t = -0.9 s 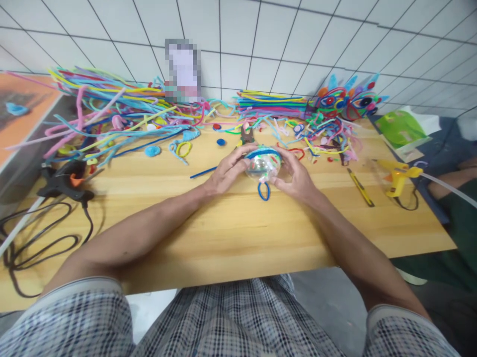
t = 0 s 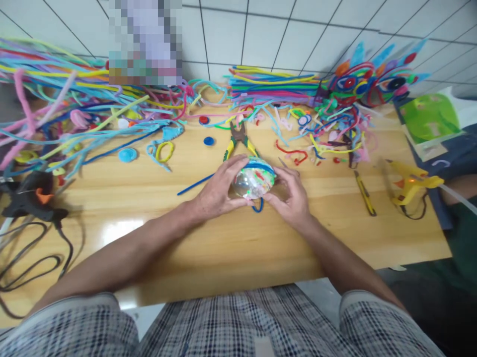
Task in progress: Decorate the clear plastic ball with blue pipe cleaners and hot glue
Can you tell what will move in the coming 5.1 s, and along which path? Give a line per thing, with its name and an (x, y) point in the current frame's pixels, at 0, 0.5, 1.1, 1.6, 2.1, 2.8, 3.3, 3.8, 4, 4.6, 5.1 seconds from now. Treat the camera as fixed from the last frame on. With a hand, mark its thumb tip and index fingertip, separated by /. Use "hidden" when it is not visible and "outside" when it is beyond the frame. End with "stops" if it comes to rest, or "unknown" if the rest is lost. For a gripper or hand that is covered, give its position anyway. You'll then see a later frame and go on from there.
left hand: (254, 207)/(251, 160) (246, 196)/(250, 158) (247, 196)/(250, 154) (245, 196)/(250, 155) (247, 197)/(252, 156) (248, 196)/(252, 156) (248, 198)/(254, 162) (247, 202)/(255, 164) (251, 201)/(253, 161) (245, 188)/(244, 163) (243, 186)/(243, 161)
right hand: (261, 195)/(270, 168) (262, 190)/(269, 164) (261, 191)/(269, 162) (263, 190)/(270, 160) (265, 188)/(271, 159) (261, 193)/(270, 160) (254, 202)/(267, 161) (253, 202)/(268, 160) (253, 203)/(268, 161) (254, 199)/(265, 162) (257, 197)/(265, 162)

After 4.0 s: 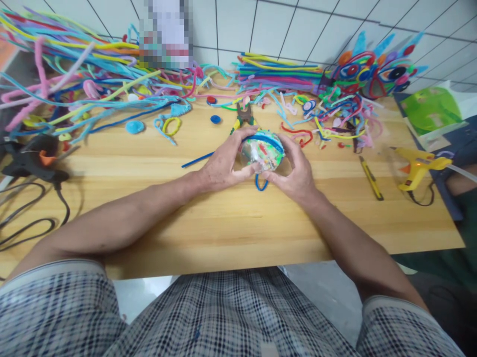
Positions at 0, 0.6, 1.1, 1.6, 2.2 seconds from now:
left hand: (258, 171)/(261, 130) (252, 156)/(252, 133) (249, 153)/(251, 132) (252, 158)/(255, 132) (251, 155)/(255, 132)
right hand: (258, 177)/(274, 134) (260, 173)/(272, 135) (263, 171)/(272, 135) stops

